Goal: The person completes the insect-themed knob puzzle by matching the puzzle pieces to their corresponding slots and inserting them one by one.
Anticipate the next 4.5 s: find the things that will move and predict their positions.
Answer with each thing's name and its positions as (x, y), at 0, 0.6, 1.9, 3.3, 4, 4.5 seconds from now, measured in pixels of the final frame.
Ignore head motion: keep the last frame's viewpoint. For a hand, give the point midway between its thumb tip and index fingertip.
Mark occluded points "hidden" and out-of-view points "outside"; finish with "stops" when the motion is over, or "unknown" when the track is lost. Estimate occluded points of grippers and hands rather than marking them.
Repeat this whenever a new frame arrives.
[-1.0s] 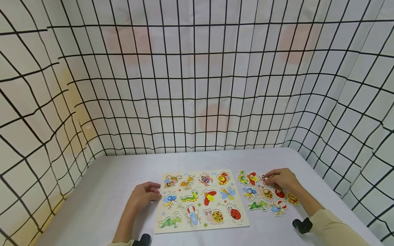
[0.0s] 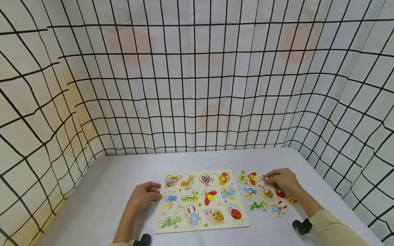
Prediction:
striped spider puzzle piece: (267, 180) (268, 179) (251, 174) (229, 176) (218, 178) (208, 180)
right hand: (268, 178) (269, 178) (253, 172) (231, 175) (220, 176) (212, 177)

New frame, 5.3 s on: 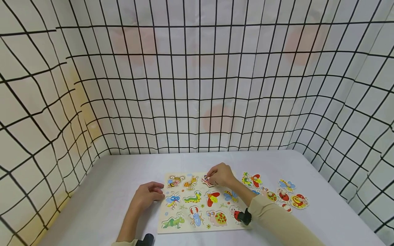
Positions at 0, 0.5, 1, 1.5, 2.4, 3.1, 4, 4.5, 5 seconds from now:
right hand: (211, 179) (211, 179) (211, 179) (210, 180) (211, 180) (214, 178) (231, 175) (242, 174) (251, 174)

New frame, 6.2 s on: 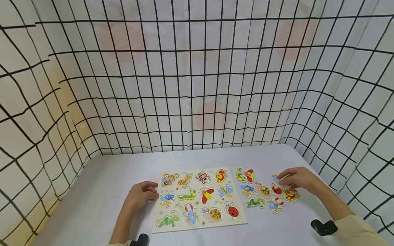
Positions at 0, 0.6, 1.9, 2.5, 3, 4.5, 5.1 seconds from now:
yellow and red bug puzzle piece: (291, 195) (291, 195) (291, 195) (291, 195) (291, 194) (277, 183) (265, 180)
right hand: (281, 179) (289, 185) (292, 191) (292, 192) (292, 191) (278, 180) (266, 177)

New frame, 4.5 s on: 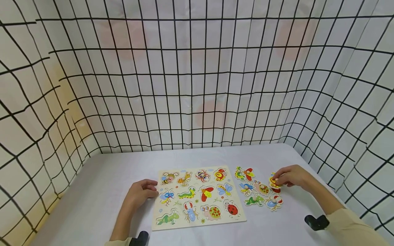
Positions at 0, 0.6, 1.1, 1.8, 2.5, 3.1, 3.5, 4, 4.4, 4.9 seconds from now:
yellow and red bug puzzle piece: (276, 182) (265, 178) (253, 176) (244, 175) (234, 174) (227, 174) (222, 174) stops
right hand: (277, 179) (265, 176) (256, 174) (245, 172) (235, 171) (229, 171) (225, 171) (222, 171) stops

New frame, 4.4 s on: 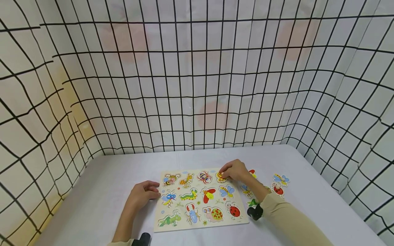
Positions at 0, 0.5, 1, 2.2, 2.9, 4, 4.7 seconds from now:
right hand: (224, 173) (224, 174) (223, 175) (224, 174) (235, 174) (249, 186) (250, 189)

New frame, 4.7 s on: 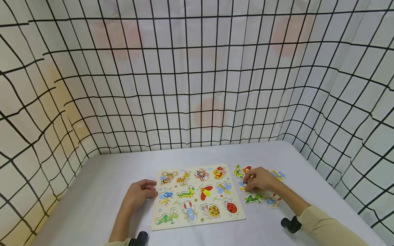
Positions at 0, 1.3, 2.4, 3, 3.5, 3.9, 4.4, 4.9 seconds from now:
blue dragonfly puzzle piece: (246, 187) (245, 186) (233, 184) (222, 182) (210, 180) (201, 181) (188, 185) (178, 189)
right hand: (247, 186) (246, 185) (236, 181) (225, 179) (213, 179) (204, 180) (191, 184) (181, 187)

